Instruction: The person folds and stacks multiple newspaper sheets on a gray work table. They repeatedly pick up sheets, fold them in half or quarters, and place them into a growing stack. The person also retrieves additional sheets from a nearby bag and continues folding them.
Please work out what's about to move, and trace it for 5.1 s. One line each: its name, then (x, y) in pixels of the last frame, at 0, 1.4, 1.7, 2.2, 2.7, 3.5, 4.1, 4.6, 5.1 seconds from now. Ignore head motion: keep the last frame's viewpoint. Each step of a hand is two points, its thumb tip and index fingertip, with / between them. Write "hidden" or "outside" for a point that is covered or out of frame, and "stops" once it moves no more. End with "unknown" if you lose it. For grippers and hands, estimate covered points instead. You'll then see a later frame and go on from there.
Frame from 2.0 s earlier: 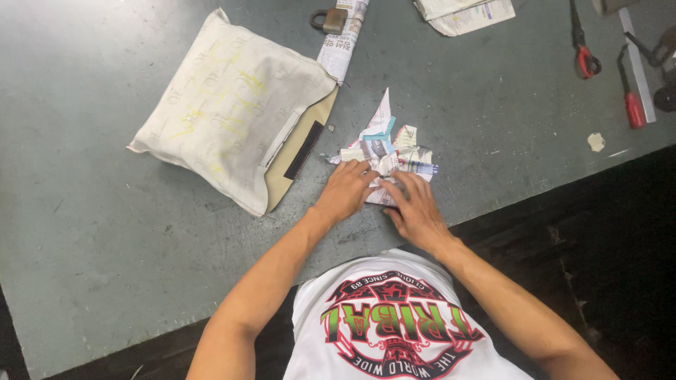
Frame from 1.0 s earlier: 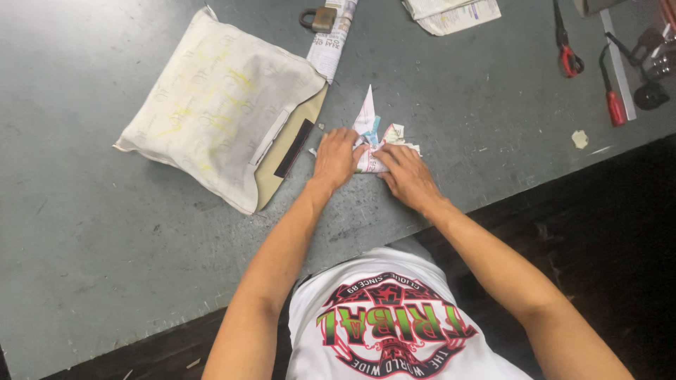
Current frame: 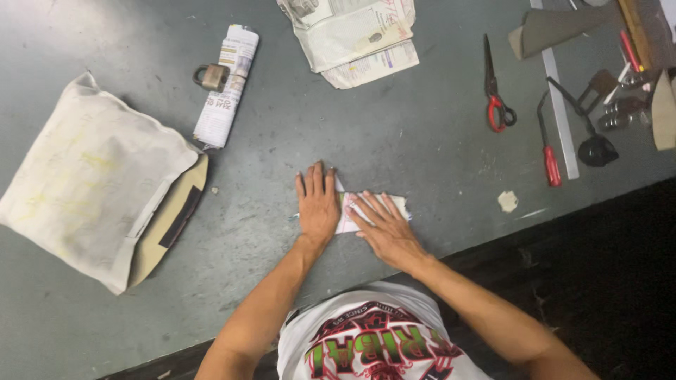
small bundle of newspaper scraps: (351, 211) (519, 140) stops
white fabric bag with beige flap: (100, 185) (118, 194) (100, 248) (71, 275) (163, 214) (122, 197) stops
large rolled bundle of newspaper sheets: hidden hidden (157, 231) (200, 221) (308, 202) (289, 203) (316, 209) (334, 205) (332, 209)
left hand: (334, 190)/(329, 168) (128, 221)/(123, 217) (108, 235)/(105, 234) (180, 245)/(174, 228) (264, 231)/(240, 206) (293, 204)/(290, 195) (308, 206)/(292, 197) (305, 219)/(304, 203) (305, 225)/(303, 202)
right hand: (356, 234)/(347, 206) (377, 169)/(374, 140) (235, 196)/(226, 180) (198, 223)/(199, 217) (306, 196)/(301, 178) (321, 245)/(310, 213) (345, 210)/(336, 204) (369, 200)/(362, 194) (368, 207)/(360, 196)

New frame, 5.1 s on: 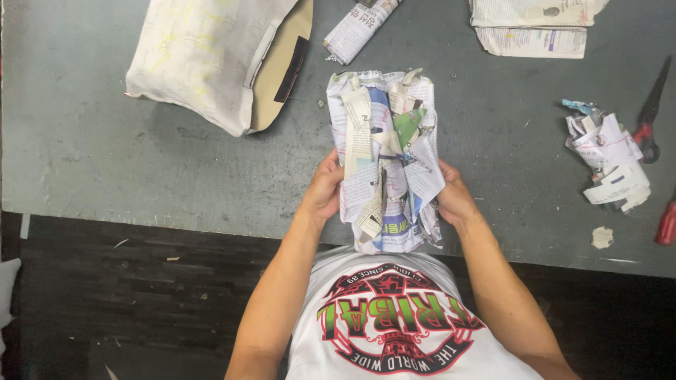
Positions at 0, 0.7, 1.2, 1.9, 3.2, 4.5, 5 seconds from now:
white fabric bag with beige flap: (217, 51) (217, 51) (217, 51) (217, 51) (217, 51) (217, 51) (231, 64)
large rolled bundle of newspaper sheets: (387, 160) (410, 154) (451, 139) (451, 139) (451, 139) (451, 139) (473, 143)
narrow newspaper strip with blue dot: hidden (334, 148) (351, 155) (336, 164) (362, 169) (335, 136) (362, 144)
left hand: (355, 166)/(360, 142) (322, 150)/(322, 149) (337, 152)/(340, 139) (277, 157)/(274, 153) (281, 184)/(276, 175) (322, 218)/(320, 208) (296, 142)/(282, 112)
right hand: (419, 172)/(414, 158) (449, 169)/(446, 156) (466, 153)/(492, 112) (403, 181)/(398, 178) (446, 159)/(446, 154) (379, 55)/(379, 59) (457, 160)/(467, 137)

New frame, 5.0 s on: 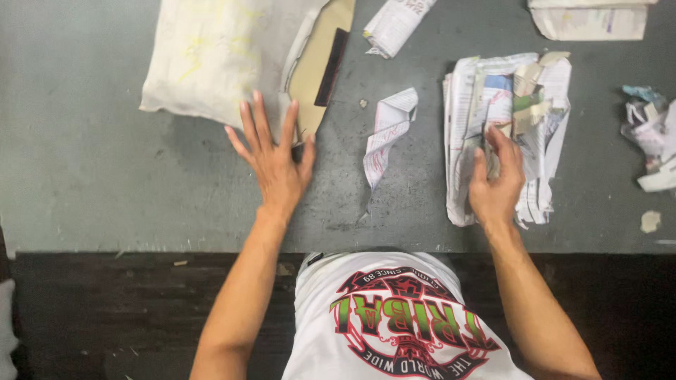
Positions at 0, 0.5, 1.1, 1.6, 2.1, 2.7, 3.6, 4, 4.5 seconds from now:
white fabric bag with beige flap: (243, 55) outside (243, 40) stops
large rolled bundle of newspaper sheets: (505, 135) (518, 142) (493, 144) (479, 144) (481, 145) (494, 145) (504, 150) stops
newspaper text sheet with red line: hidden hidden hidden (425, 133) (397, 137) (404, 134) (375, 136) (371, 154) (372, 153)
left hand: (308, 137)/(293, 105) (263, 48)/(251, 30) (434, 174)/(432, 152) (418, 169)/(411, 165) (379, 172)/(371, 168) (364, 169)/(356, 156) (321, 174)/(318, 163) (304, 174)/(303, 162) (290, 155)/(287, 145)
right hand: (480, 152)/(492, 128) (486, 176)/(497, 156) (464, 164)/(475, 137) (455, 162)/(455, 149) (473, 162)/(490, 130) (506, 159)/(525, 126) (503, 129)/(518, 93) (371, 105)/(369, 67) (407, 91)/(406, 92)

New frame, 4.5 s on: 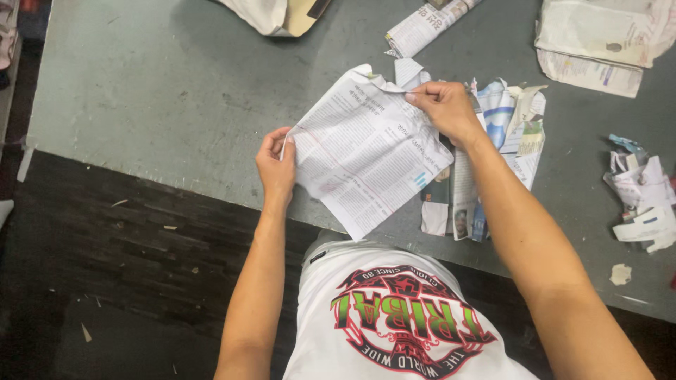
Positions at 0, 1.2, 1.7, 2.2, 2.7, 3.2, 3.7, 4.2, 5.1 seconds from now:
newspaper text sheet with red line: (368, 151) (352, 137) (357, 144) (323, 121) (321, 166) (328, 171) (301, 137) (297, 162) (342, 166)
left hand: (291, 139)/(291, 130) (304, 153)/(300, 142) (297, 158)/(293, 149) (247, 131)/(244, 123) (267, 218)/(281, 204) (263, 227)/(275, 199) (213, 183)/(211, 166) (220, 188)/(227, 190) (324, 131)/(326, 108)
right hand: (409, 100)/(408, 101) (395, 126)/(400, 104) (408, 111)/(399, 115) (404, 138)/(397, 116) (401, 161)/(387, 154) (385, 167)/(378, 136) (408, 170)/(393, 149) (379, 141)/(380, 143) (336, 193)/(339, 167)

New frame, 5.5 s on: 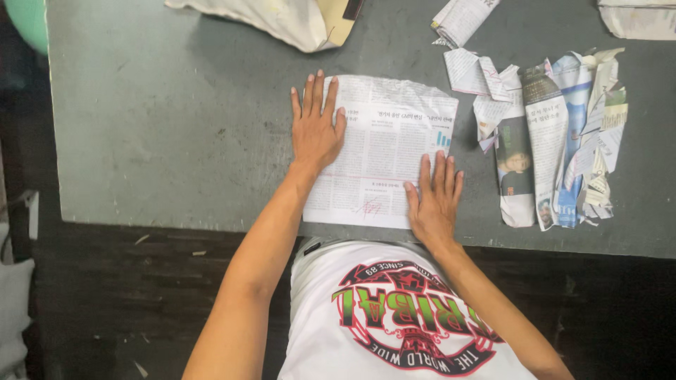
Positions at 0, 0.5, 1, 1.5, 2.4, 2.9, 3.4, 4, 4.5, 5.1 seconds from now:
large rolled bundle of newspaper sheets: (560, 142) (560, 142) (570, 132) (601, 127) (569, 123) (557, 119) (572, 118) (595, 120) (588, 117) (583, 119)
newspaper text sheet with red line: (380, 153) (364, 139) stops
newspaper sheet with crowd photo: hidden hidden hidden hidden (513, 123) (490, 119) (499, 113) (500, 112) (476, 121) (475, 112)
left hand: (342, 113)/(333, 80) (324, 95)/(318, 62) (432, 169)/(441, 147) (521, 153)/(506, 130) (460, 153)/(460, 107) (424, 146)/(441, 131) (450, 153)/(431, 128) (436, 155)/(418, 110) (427, 142)/(418, 128) (402, 133)/(403, 123)
right hand: (407, 186)/(425, 157) (503, 158)/(512, 134) (536, 142)/(573, 113) (527, 163)/(529, 139) (543, 150)/(582, 123) (564, 141)/(611, 117) (500, 146)/(531, 121) (470, 178)/(471, 155) (563, 150)/(576, 133) (563, 155)/(571, 142)

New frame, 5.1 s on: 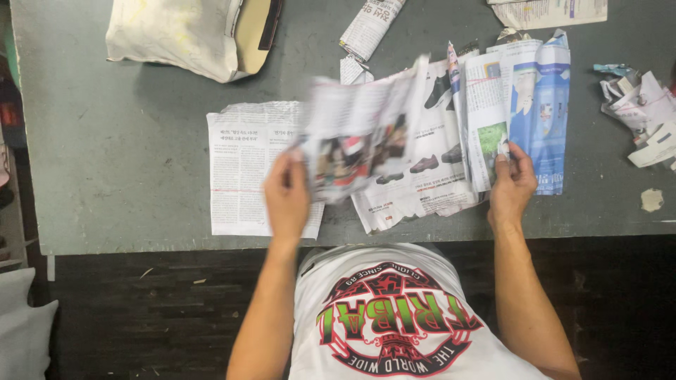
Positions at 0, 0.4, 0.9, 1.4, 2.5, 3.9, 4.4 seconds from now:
large rolled bundle of newspaper sheets: (499, 121) (498, 118) (498, 115) (507, 116) (515, 115) stops
newspaper sheet with crowd photo: (359, 132) (255, 168) (242, 179) stops
newspaper sheet with shoe advertisement: (423, 156) (423, 156) (423, 156) (363, 145) (338, 156) (369, 173) (386, 149)
left hand: (297, 160)/(302, 149) (214, 186)/(203, 180) (312, 175)/(296, 157) (306, 178)/(297, 184) (290, 195)/(283, 186) (338, 109)/(330, 99) (336, 107)/(320, 108)
right hand: (499, 158)/(507, 143) (496, 154)/(504, 139) (495, 154)/(505, 138) (513, 154)/(526, 138) (407, 154)/(416, 148) (420, 100)/(426, 85) (459, 60)/(459, 63)

